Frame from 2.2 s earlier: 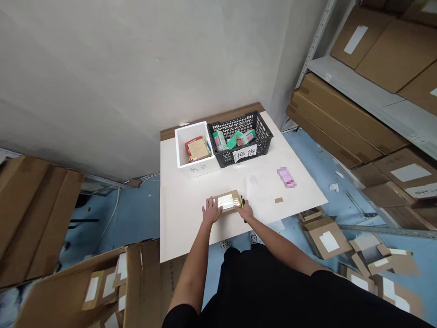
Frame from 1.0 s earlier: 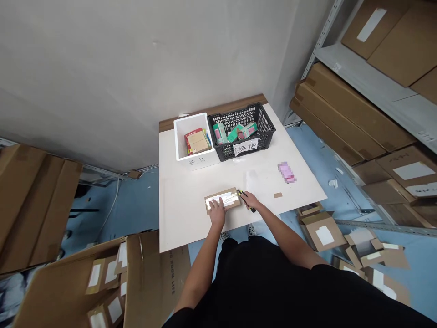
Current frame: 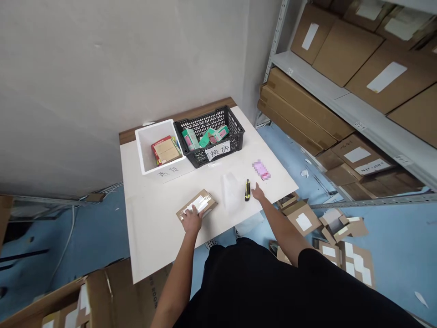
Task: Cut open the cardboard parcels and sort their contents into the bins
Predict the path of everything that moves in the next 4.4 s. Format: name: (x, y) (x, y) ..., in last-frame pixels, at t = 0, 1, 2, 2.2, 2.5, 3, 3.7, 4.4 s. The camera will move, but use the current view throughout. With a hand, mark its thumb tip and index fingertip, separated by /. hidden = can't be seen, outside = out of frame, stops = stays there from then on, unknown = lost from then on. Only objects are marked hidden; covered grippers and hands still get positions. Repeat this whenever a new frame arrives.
small cardboard parcel with label and shiny tape: (197, 208) (200, 212) (206, 208) (205, 208) (206, 210) (204, 211) (198, 213) (198, 211)
white foam wrapping sheet: hidden hidden (199, 209) (199, 209) (199, 209) (196, 209) (192, 212) (190, 212)
left hand: (201, 211)/(192, 206) (185, 214)/(189, 221) (193, 218)/(199, 213) (195, 225)/(202, 224) (203, 234)/(203, 236) (201, 234)/(200, 232) (193, 235)/(194, 232) (193, 235)/(195, 230)
right hand: (251, 188)/(254, 185) (201, 207)/(204, 192) (212, 209)/(207, 200) (212, 207)/(206, 193) (207, 202)/(204, 186) (200, 216)/(198, 211) (192, 219)/(191, 203) (194, 219)/(194, 205)

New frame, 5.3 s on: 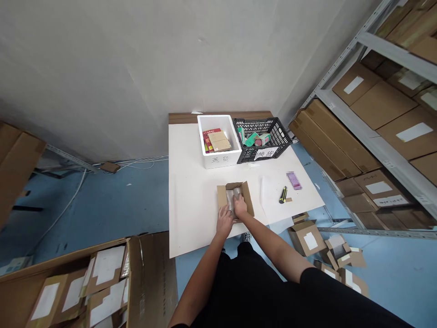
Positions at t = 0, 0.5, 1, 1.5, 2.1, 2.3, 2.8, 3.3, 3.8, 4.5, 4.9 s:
small cardboard parcel with label and shiny tape: (235, 201) (235, 201) (234, 200) (212, 197) (189, 206) (193, 202) (189, 207) stops
white foam wrapping sheet: (233, 199) (233, 198) (233, 198) (225, 195) (234, 200) (235, 201) (243, 206) stops
tan card pack with colorful items: hidden hidden hidden hidden (242, 195) (242, 196) (242, 196) (240, 197) (252, 180) (264, 153) (258, 159)
left hand: (235, 221)/(235, 219) (235, 221)/(235, 219) (235, 220)/(235, 218) (215, 218)/(214, 218) (190, 224)/(193, 222) (204, 225)/(207, 217) (234, 213)/(235, 208) unknown
right hand: (236, 204)/(234, 194) (236, 205)/(236, 202) (232, 207)/(229, 196) (239, 195)/(233, 189) (237, 214)/(232, 205) (237, 213)/(232, 203) (272, 199)/(275, 193) (254, 216)/(246, 206) (267, 184)/(261, 178) (280, 174)/(276, 161) (282, 168)/(276, 155)

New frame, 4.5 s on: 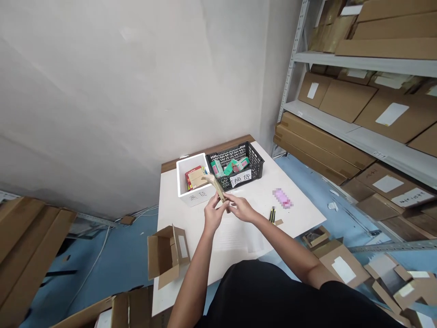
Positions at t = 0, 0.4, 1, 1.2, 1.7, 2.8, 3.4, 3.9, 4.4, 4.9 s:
small cardboard parcel with label and shiny tape: (169, 252) (169, 252) (169, 252) (169, 252) (169, 252) (169, 252) (169, 252) (169, 252) (172, 254) (188, 246)
white foam wrapping sheet: (231, 240) (231, 240) (231, 240) (231, 240) (231, 240) (231, 240) (237, 235) (237, 229) (175, 236) (190, 244)
tan card pack with colorful items: (216, 187) (216, 193) (224, 187) (218, 183) (218, 197) (200, 175) stops
left hand: (226, 201)/(221, 191) (209, 204)/(207, 189) (222, 198)/(216, 188) (228, 197)/(221, 185) (208, 206)/(202, 197) (206, 214)/(202, 208) (238, 258)/(233, 246) (248, 252)/(251, 242) (168, 275)/(169, 263) (186, 278)/(186, 268)
right hand: (227, 207)/(222, 195) (232, 199)/(230, 185) (231, 200)/(227, 186) (229, 204)/(223, 190) (230, 200)/(228, 191) (231, 206)/(228, 198) (260, 249)/(256, 237) (243, 238)/(243, 241) (179, 246)/(180, 245) (189, 266)/(190, 263)

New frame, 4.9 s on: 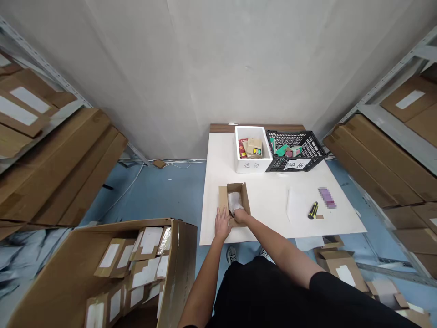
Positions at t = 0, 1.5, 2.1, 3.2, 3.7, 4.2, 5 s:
small cardboard parcel with label and shiny tape: (234, 202) (274, 194) (274, 194) (292, 194) (395, 246) outside hidden
white foam wrapping sheet: (235, 201) (273, 193) (273, 193) (289, 195) (385, 243) hidden hidden
white foam wrapping sheet: (296, 206) (283, 199) (285, 203) (286, 200) (364, 243) hidden hidden
left hand: (231, 226)/(232, 219) (291, 210)/(296, 200) (300, 202)/(300, 196) (282, 207)/(284, 209) (376, 256)/(377, 258) outside (325, 238)/(331, 224)
right hand: (234, 218)/(234, 216) (304, 223)/(294, 213) (301, 201)/(297, 194) (294, 218)/(294, 209) (389, 274)/(388, 271) outside (347, 234)/(345, 222)

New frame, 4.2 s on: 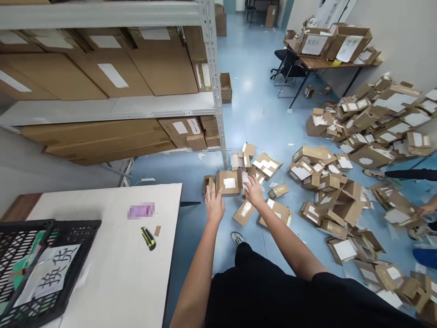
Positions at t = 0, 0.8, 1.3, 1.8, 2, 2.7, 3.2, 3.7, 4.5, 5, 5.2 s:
left hand: (220, 200)/(221, 187) outside/(117, 323) outside outside outside outside outside outside outside outside outside
right hand: (246, 190)/(242, 184) (142, 288)/(124, 291) outside outside outside outside outside outside outside outside outside

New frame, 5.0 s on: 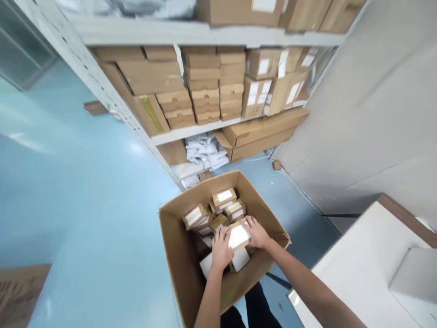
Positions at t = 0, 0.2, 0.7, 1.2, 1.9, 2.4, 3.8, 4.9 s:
small cardboard parcel with wide white label: (238, 236) (242, 245) (339, 302) outside outside outside outside outside
left hand: (229, 252)/(230, 228) (230, 261)/(236, 235) (315, 304)/(339, 287) outside outside outside outside outside
right hand: (251, 243)/(240, 221) (257, 257)/(248, 231) outside/(361, 302) outside outside outside outside outside

